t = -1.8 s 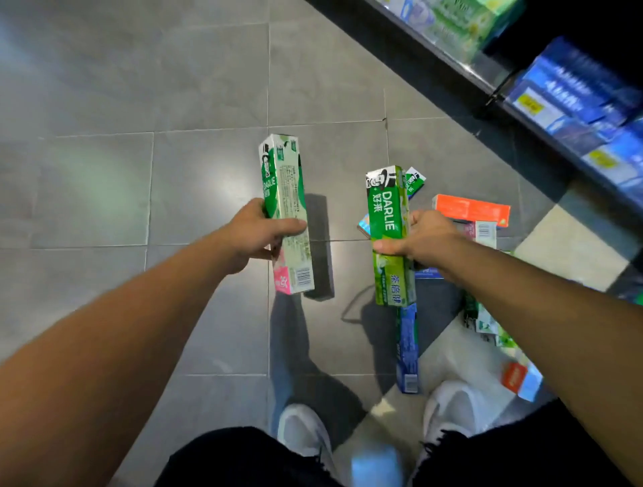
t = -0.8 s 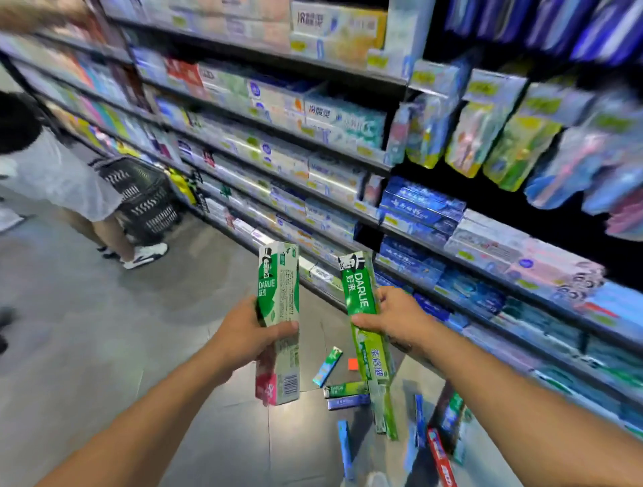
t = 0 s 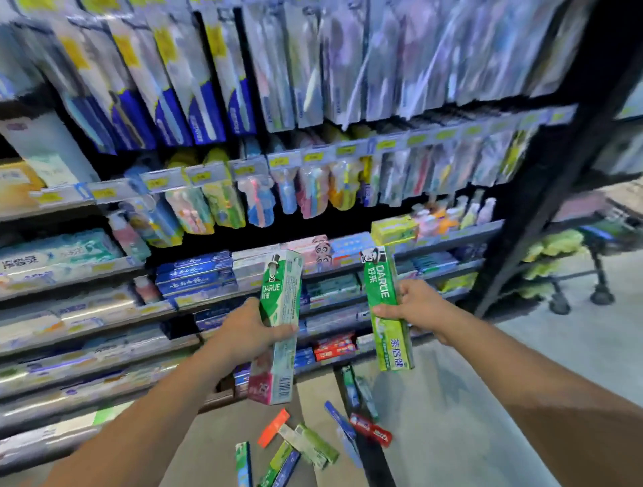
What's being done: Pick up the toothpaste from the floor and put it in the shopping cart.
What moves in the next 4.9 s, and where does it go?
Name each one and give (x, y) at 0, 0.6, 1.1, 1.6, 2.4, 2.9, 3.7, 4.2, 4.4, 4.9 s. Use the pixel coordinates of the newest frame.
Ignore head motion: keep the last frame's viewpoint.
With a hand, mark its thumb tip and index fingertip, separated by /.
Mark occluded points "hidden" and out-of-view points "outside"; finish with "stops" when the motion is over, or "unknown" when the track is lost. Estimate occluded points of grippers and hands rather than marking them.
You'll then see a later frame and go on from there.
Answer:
green, white and pink Darlie toothpaste box: (276, 327) (563, 271) outside outside outside outside (638, 199) (622, 222) stops
green Darlie toothpaste box: (388, 308) outside outside outside outside outside outside (631, 222) stops
left hand: (301, 326)/(275, 314) (603, 277)/(563, 263) outside outside outside outside outside/(620, 195) (637, 215)/(609, 216) (635, 215)/(609, 216) outside/(615, 202)
right hand: (368, 313)/(377, 310) outside outside outside outside outside outside (634, 211)/(629, 215) (636, 211)/(630, 214) outside

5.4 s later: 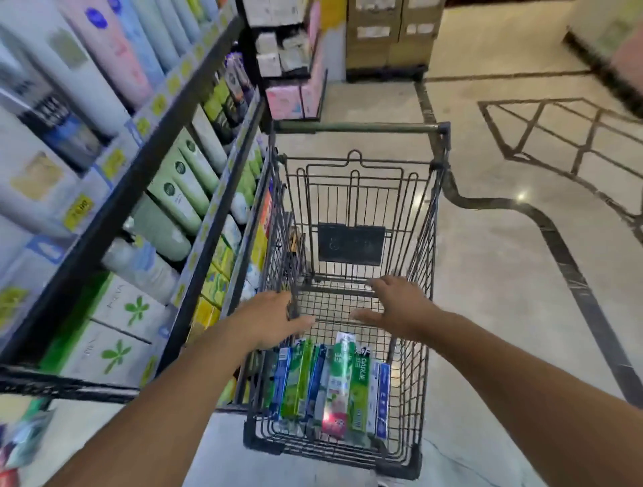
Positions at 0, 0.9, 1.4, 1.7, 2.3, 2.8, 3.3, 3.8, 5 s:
left hand: (316, 317)/(288, 289) outside unknown
right hand: (350, 313)/(367, 278) outside unknown

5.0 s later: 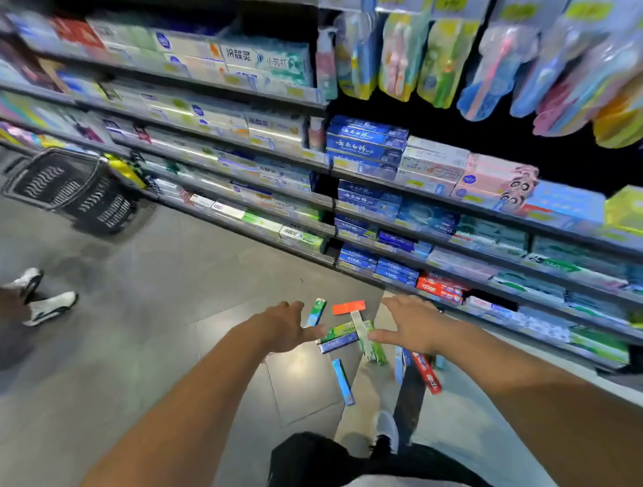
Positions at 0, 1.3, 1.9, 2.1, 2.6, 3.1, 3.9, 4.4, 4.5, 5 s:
blue and green Darlie toothpaste box: (343, 382) (343, 382) (345, 379) (357, 373) (371, 375) (376, 353) (515, 450) outside outside outside
dark blue Yunnan Baiyao toothpaste box: (340, 342) (340, 342) (340, 342) (340, 342) (339, 347) (348, 317) (437, 335) outside outside outside
left hand: (326, 328)/(299, 303) (338, 339)/(337, 324) (339, 336)/(348, 329) (340, 343)/(341, 329) (337, 354)/(343, 341) (346, 325)/(350, 315) (431, 352)/(455, 330) outside outside outside
right hand: (368, 335)/(377, 303) (340, 363)/(359, 363) (344, 383)/(348, 379) (351, 373)/(358, 376) (363, 372)/(371, 377) (366, 352)/(373, 354) (489, 436)/(508, 455) outside outside outside

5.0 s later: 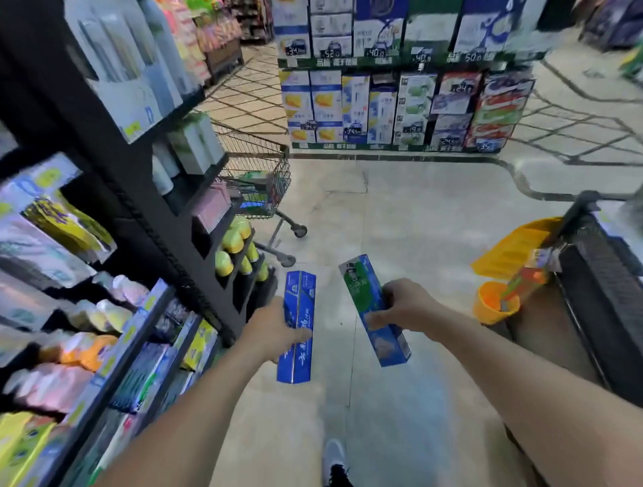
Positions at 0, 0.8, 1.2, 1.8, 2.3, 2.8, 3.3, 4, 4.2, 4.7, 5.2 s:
blue and green Darlie toothpaste box: (375, 310) (344, 170) (326, 144) (285, 131) (266, 163) (269, 190) (270, 190) (270, 190) (270, 190) hidden hidden
dark blue Yunnan Baiyao toothpaste box: (296, 326) (300, 178) (289, 152) (258, 146) (247, 173) (256, 197) (255, 198) (255, 198) (255, 198) hidden hidden
left hand: (311, 332)/(290, 319) (311, 173)/(298, 168) (298, 146)/(286, 145) (263, 137)/(256, 137) (245, 159)/(229, 170) (254, 184)/(242, 194) (244, 172)/(240, 180) (239, 129)/(227, 148) (248, 127)/(234, 147) (296, 153)/(285, 188) (351, 214)/(359, 251)
right hand: (369, 325)/(383, 314) (338, 160)/(343, 160) (320, 128)/(327, 131) (274, 116)/(279, 116) (259, 147)/(260, 143) (260, 169)/(263, 171) (254, 160)/(257, 159) (238, 118)/(225, 126) (249, 119)/(231, 126) (288, 135)/(260, 145) (329, 178)/(295, 218)

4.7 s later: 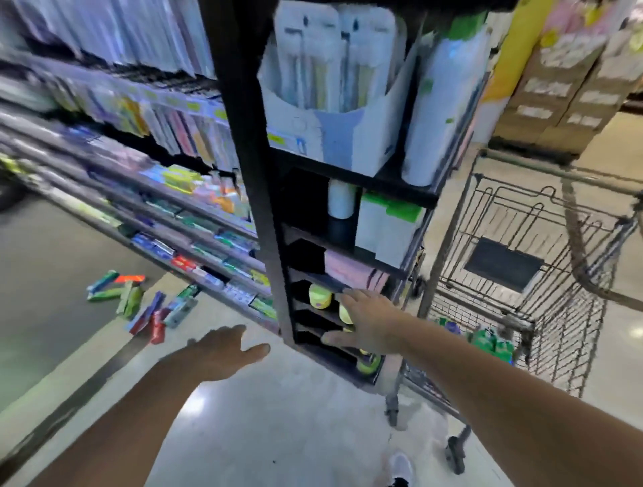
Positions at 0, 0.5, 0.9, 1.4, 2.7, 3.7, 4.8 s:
left hand: (272, 344)/(244, 324) (88, 388)/(63, 388) outside outside outside outside (43, 232)/(53, 232)
right hand: (322, 338)/(338, 296) (118, 354)/(155, 312) (66, 304)/(88, 289) outside outside outside (45, 234)/(65, 240)

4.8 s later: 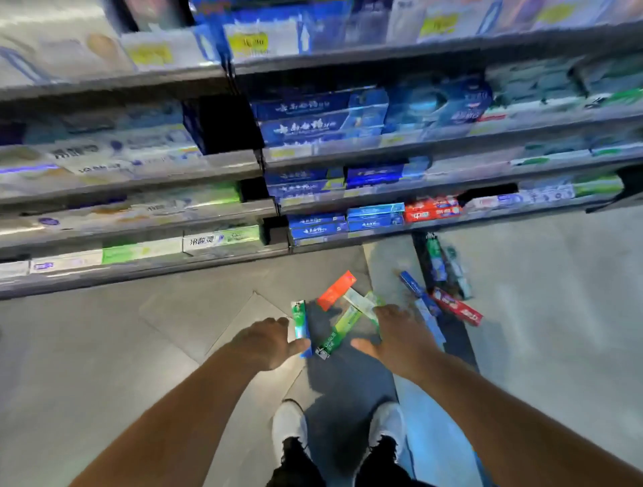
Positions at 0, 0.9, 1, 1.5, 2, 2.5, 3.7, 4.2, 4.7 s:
blue and green Darlie toothpaste box: (301, 327) (302, 329) (301, 330) (301, 325) (301, 307) outside hidden hidden outside
green Darlie toothpaste box: (339, 332) (338, 334) (336, 339) (345, 328) (383, 328) outside hidden hidden hidden
left hand: (308, 339)/(284, 325) (304, 333)/(299, 321) (307, 332)/(296, 320) (309, 328)/(296, 318) (316, 321)/(307, 299) unknown
right hand: (352, 337)/(376, 313) (328, 326)/(356, 328) (330, 332)/(351, 330) (335, 325)/(351, 317) (365, 327)/(387, 305) outside unknown

